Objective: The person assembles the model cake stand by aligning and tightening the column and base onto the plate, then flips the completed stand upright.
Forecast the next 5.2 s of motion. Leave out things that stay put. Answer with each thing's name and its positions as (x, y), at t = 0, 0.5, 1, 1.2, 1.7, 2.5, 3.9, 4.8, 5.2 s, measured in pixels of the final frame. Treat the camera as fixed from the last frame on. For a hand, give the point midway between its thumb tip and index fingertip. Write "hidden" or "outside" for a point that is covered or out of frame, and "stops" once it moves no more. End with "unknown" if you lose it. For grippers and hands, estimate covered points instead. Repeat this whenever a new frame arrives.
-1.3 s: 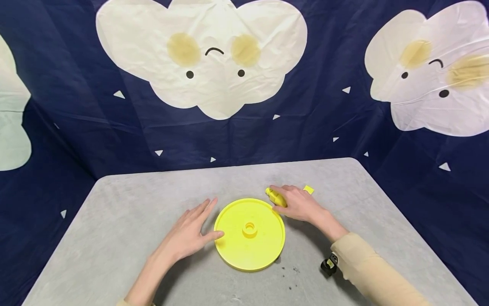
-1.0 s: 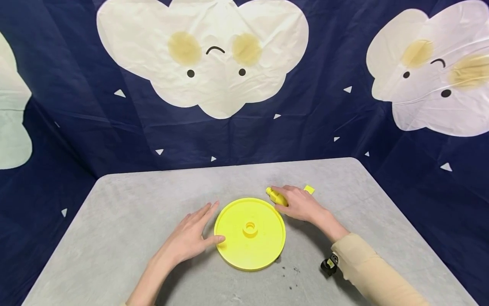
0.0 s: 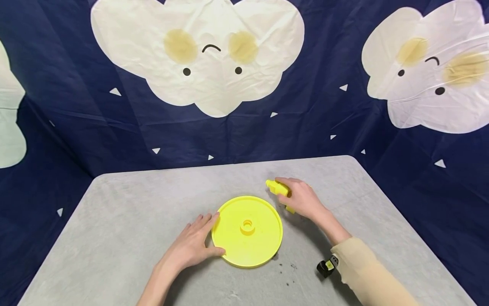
yellow cylindrical column: (279, 189) (277, 193) (270, 201) (266, 203) (260, 209) (254, 213) (247, 216) stops
right hand: (270, 187) (269, 190) (262, 199) (258, 202) (253, 209) (247, 210) (240, 210) stops

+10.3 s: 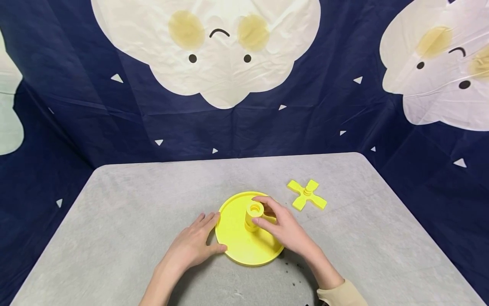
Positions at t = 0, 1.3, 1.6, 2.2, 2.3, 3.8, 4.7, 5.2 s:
right hand: (246, 210) (246, 209) (245, 210) (245, 209) (245, 209) (299, 192) (308, 199) (310, 203)

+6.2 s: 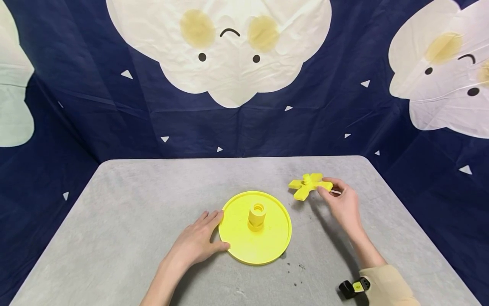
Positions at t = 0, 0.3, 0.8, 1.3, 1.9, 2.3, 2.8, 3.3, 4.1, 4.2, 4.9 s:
yellow cross-shaped base: (309, 185) (312, 188) (310, 187) (293, 189) (272, 191) (268, 196) (260, 195) (259, 197) (259, 205) stops
right hand: (315, 184) (316, 179) (309, 176) (288, 178) (263, 192) (255, 198) (247, 208) (239, 220) (258, 197) (259, 198) (261, 203)

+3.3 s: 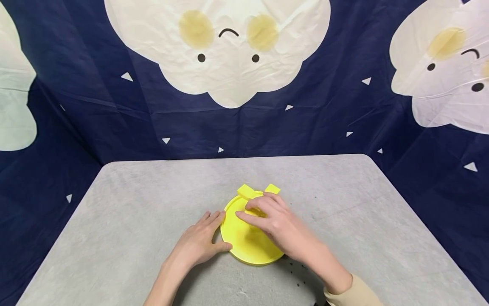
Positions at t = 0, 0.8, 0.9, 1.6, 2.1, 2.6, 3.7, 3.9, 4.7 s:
right hand: (240, 220) (259, 198) (259, 198) (262, 203) (265, 208) (266, 211) (263, 206) (264, 209) (267, 209)

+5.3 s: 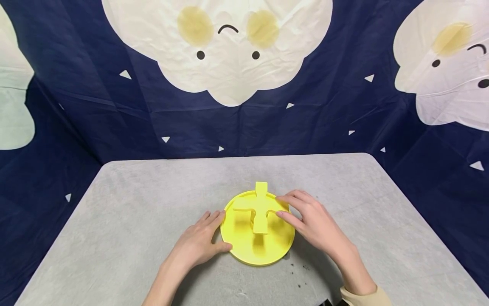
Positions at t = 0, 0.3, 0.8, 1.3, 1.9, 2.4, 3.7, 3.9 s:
right hand: (270, 207) (269, 212) (267, 208) (255, 214) (256, 215) (257, 215) (277, 210) (278, 208)

